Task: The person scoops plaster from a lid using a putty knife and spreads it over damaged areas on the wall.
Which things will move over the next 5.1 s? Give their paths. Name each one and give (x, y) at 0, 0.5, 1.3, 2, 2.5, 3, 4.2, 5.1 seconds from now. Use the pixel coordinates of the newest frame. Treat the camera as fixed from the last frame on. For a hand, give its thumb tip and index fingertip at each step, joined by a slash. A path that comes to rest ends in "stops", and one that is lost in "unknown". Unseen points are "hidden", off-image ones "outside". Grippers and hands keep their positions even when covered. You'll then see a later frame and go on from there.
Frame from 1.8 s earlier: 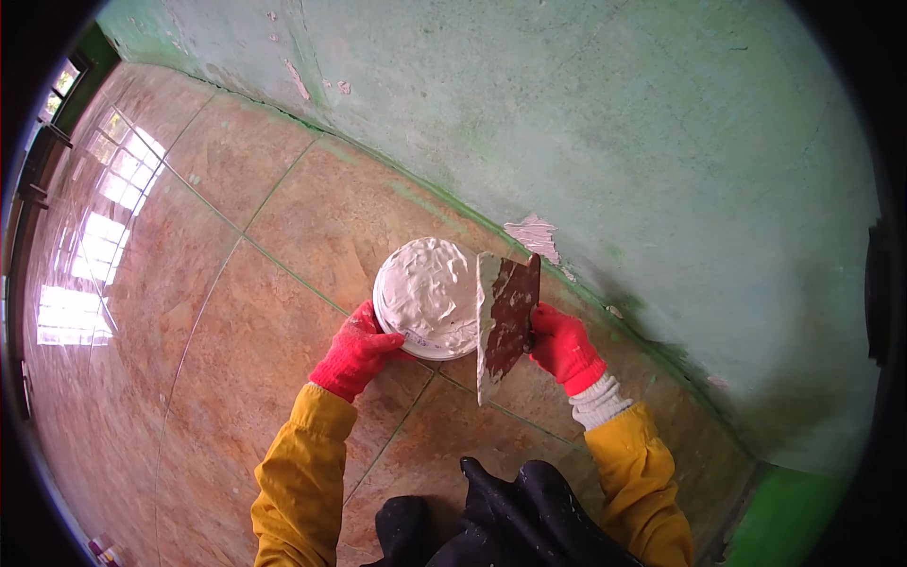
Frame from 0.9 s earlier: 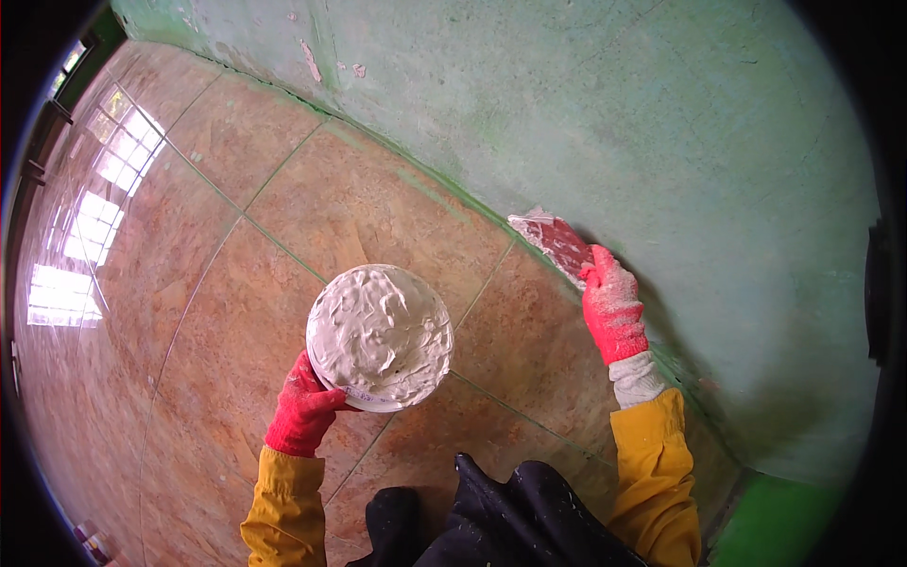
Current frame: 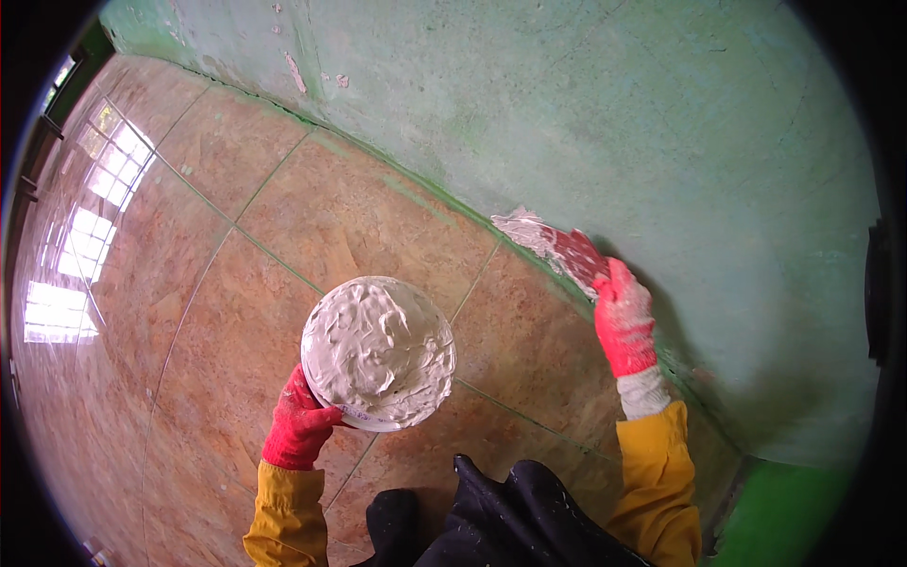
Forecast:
round white lid with plaster: (378, 353) (421, 375) (475, 468) (414, 560) (330, 482) (296, 403) (303, 414) (308, 418)
red putty knife: (560, 252) (565, 247) (688, 376) (691, 545) (549, 383) (441, 225) (443, 232) (495, 255)
left hand: (341, 413)/(332, 349) (378, 446)/(363, 369) (429, 547)/(406, 464) outside/(352, 548) (295, 543)/(284, 472) (263, 459)/(259, 401) (268, 469)/(263, 410) (274, 474)/(266, 411)
right hand: (609, 281)/(608, 263) (602, 269)/(596, 253) (719, 393)/(729, 364) (725, 552)/(726, 545) (614, 377)/(618, 370) (472, 226)/(484, 221) (482, 245)/(496, 249) (528, 282)/(542, 287)

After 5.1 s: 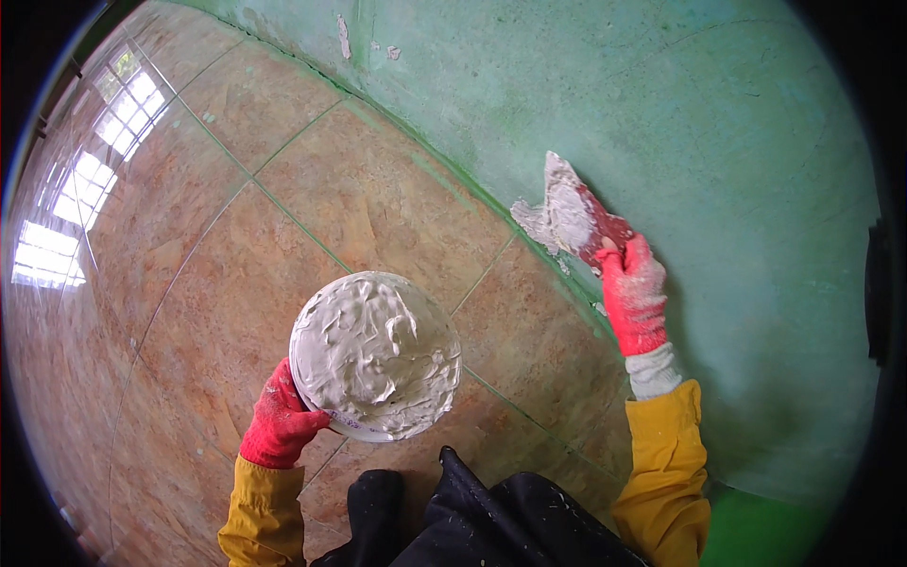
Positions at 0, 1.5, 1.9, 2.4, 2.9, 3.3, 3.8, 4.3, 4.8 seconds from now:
round white lid with plaster: (376, 356) (431, 422) (483, 466) outside outside outside outside outside outside
red putty knife: (580, 217) (642, 391) (718, 446) hidden hidden outside (720, 565) (685, 542) (685, 555)
left hand: (328, 420)/(318, 349) (385, 486)/(371, 410) (430, 545)/(412, 456) outside outside outside outside outside outside
right hand: (605, 243)/(615, 250) (689, 418)/(695, 395) (747, 476)/(787, 452) unknown

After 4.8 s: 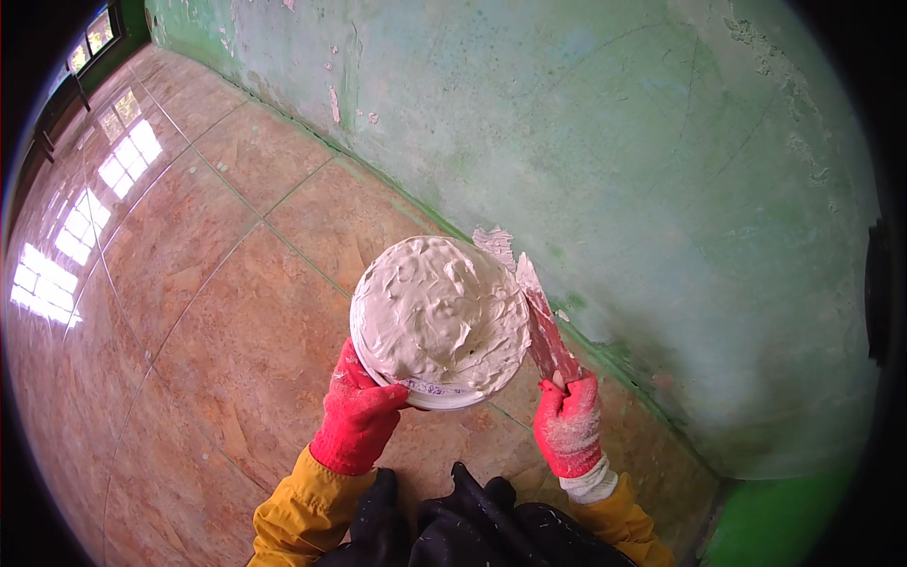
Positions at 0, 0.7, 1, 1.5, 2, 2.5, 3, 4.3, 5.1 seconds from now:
round white lid with plaster: (439, 322) (416, 314) (449, 330) (500, 341) (511, 327) (513, 333) hidden (517, 345) (432, 325)
red putty knife: (544, 327) (591, 331) (588, 321) (618, 306) (629, 300) (643, 302) (649, 299) (584, 304) (602, 335)
left hand: (394, 389)/(384, 319) (377, 384)/(364, 317) (402, 392)/(392, 320) (454, 401)/(444, 326) (471, 386)/(454, 315) (472, 394)/(451, 319) unknown
right hand: (554, 385)/(558, 369) (623, 353)/(632, 320) (602, 314)/(591, 292) (619, 285)/(607, 264) (634, 275)/(600, 254) (633, 277)/(616, 265) (643, 267)/(625, 254) (586, 272)/(576, 272) (627, 348)/(616, 319)

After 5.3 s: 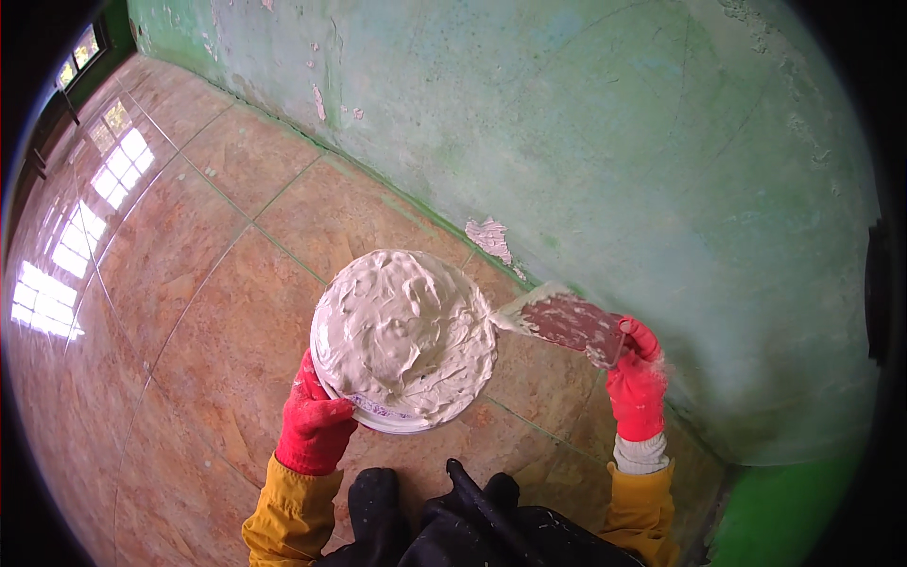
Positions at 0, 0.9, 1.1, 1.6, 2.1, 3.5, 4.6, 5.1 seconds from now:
round white lid with plaster: (404, 340) (436, 347) (447, 351) (443, 335) (443, 327) (443, 274) (436, 244) (423, 230)
red putty knife: (570, 323) (606, 320) (604, 308) (598, 319) (581, 304) (554, 325) (551, 311) (531, 296)
left hand: (346, 406)/(344, 329) (363, 425)/(367, 333) (368, 426)/(370, 328) (375, 404)/(373, 309) (392, 389)/(379, 305) (410, 307)/(405, 270) (384, 294)/(384, 239) (373, 276)/(373, 227)
right hand: (626, 351)/(627, 321) (663, 323)/(669, 317) (656, 306)/(662, 298) (652, 309)/(654, 299) (639, 287)/(634, 282) (597, 308)/(574, 293) (596, 309)/(585, 291) (569, 306)/(571, 286)

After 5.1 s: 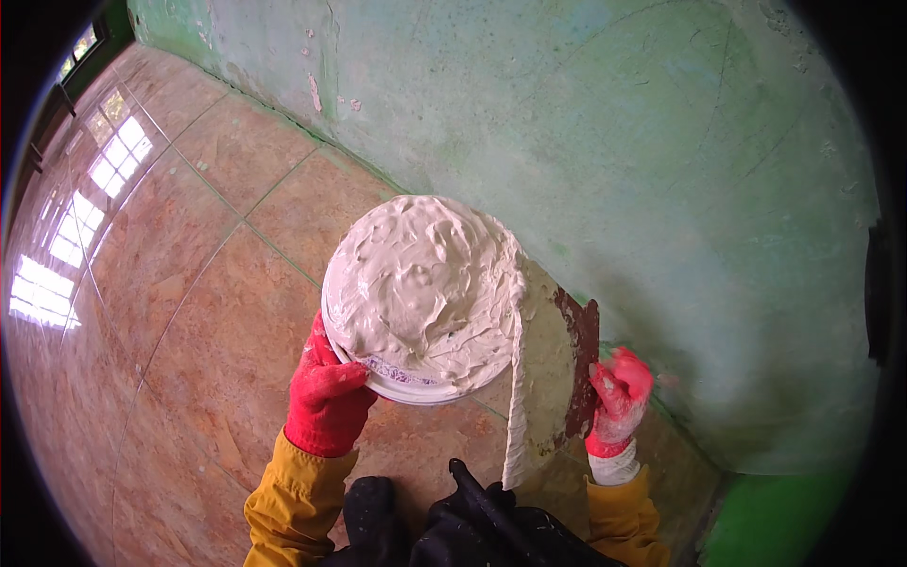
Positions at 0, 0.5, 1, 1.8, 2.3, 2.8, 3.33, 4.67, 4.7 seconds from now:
round white lid with plaster: (424, 299) (383, 282) (313, 297) (300, 298) (308, 296) (303, 296) (294, 299) stops
red putty knife: (550, 366) (594, 286) (472, 222) (448, 220) (448, 219) (429, 215) (420, 220) (421, 198) (423, 198)
left hand: (359, 370)/(360, 288) (341, 332)/(339, 277) (274, 336)/(277, 293) (261, 338)/(262, 294) (270, 335)/(270, 291) (266, 335)/(265, 292) (257, 338)/(257, 296) stops
right hand: (591, 375)/(599, 362) (596, 321)/(599, 305) (502, 245)/(503, 238) (468, 247)/(473, 235) (469, 250)/(472, 240) (443, 243)/(450, 238) (433, 248)/(439, 248) (446, 216)/(446, 212) (448, 217)/(448, 213)

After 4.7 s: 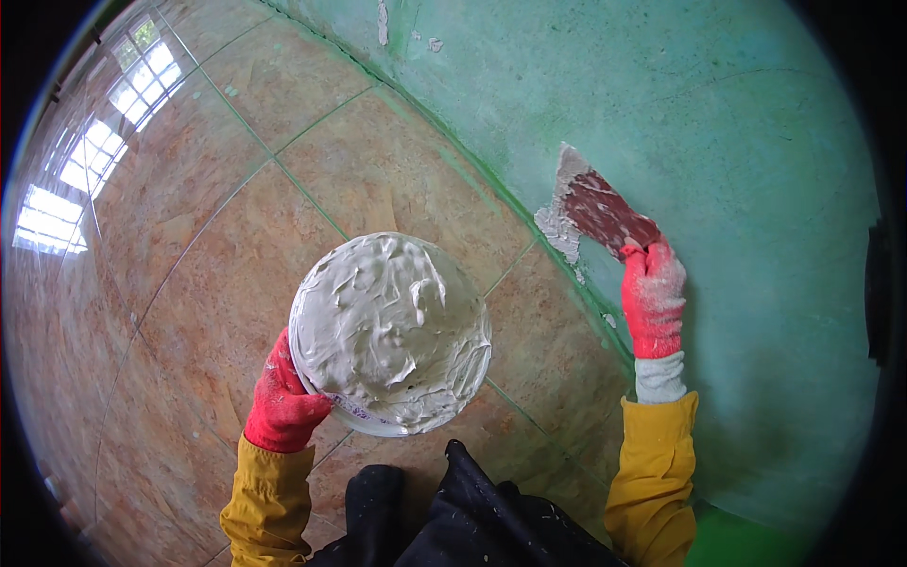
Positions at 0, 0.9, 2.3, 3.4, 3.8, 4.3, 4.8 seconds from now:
round white lid with plaster: (390, 333) (424, 327) (480, 329) (565, 365) (650, 418) (802, 368) (810, 398)
red putty knife: (599, 206) (583, 253) (620, 276) (690, 307) (737, 374) (814, 367) (791, 445)
left hand: (327, 404)/(318, 310) (363, 395)/(348, 305) (421, 402)/(399, 308) (522, 460)/(482, 338) (617, 524)/(591, 398) (818, 405)/(798, 349) (817, 410)/(812, 389)
right hand: (632, 248)/(630, 241) (602, 275)/(614, 269) (646, 285)/(652, 284) (710, 314)/(711, 312) (755, 381)/(757, 380) (821, 377)/(816, 374) (791, 458)/(791, 453)

